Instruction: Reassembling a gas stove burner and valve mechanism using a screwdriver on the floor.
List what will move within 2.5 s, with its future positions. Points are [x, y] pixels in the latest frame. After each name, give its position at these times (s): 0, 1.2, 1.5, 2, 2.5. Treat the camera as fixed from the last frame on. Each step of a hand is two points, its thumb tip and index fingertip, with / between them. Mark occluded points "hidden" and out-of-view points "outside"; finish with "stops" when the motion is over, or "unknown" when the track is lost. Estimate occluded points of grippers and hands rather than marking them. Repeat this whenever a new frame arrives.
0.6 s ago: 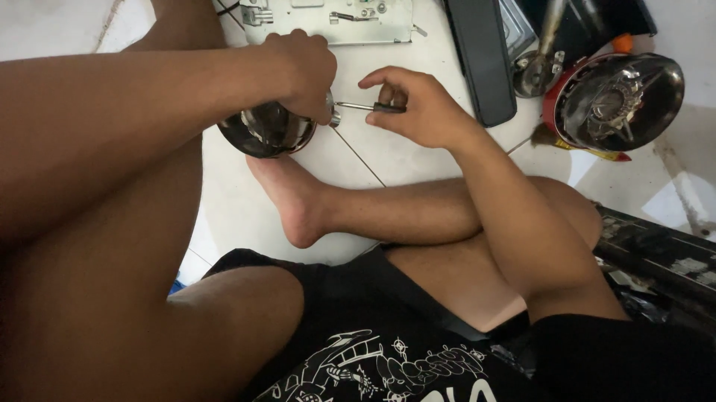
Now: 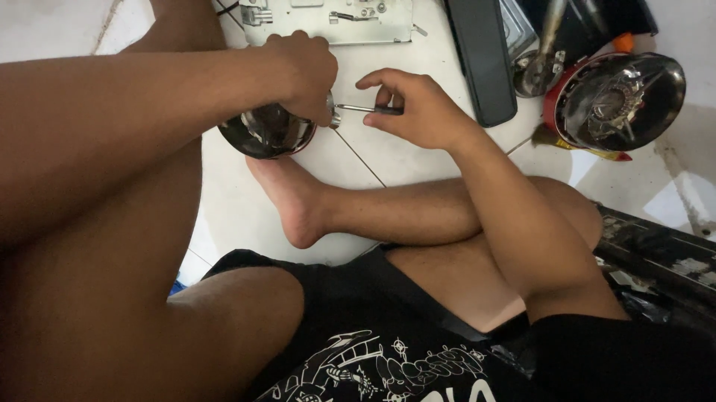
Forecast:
shiny round stove burner with valve: [273, 122] [284, 120] stops
small black-handled screwdriver: [373, 109] [364, 95] [369, 91] [372, 89] [371, 85]
left hand: [325, 125]/[304, 96] [338, 115]/[313, 89] [338, 113]/[319, 92] [344, 111]/[335, 78] [344, 112]/[330, 84]
right hand: [372, 124]/[360, 90] [350, 109]/[350, 106] [354, 108]/[350, 102] [354, 96]/[362, 108] [361, 99]/[357, 93]

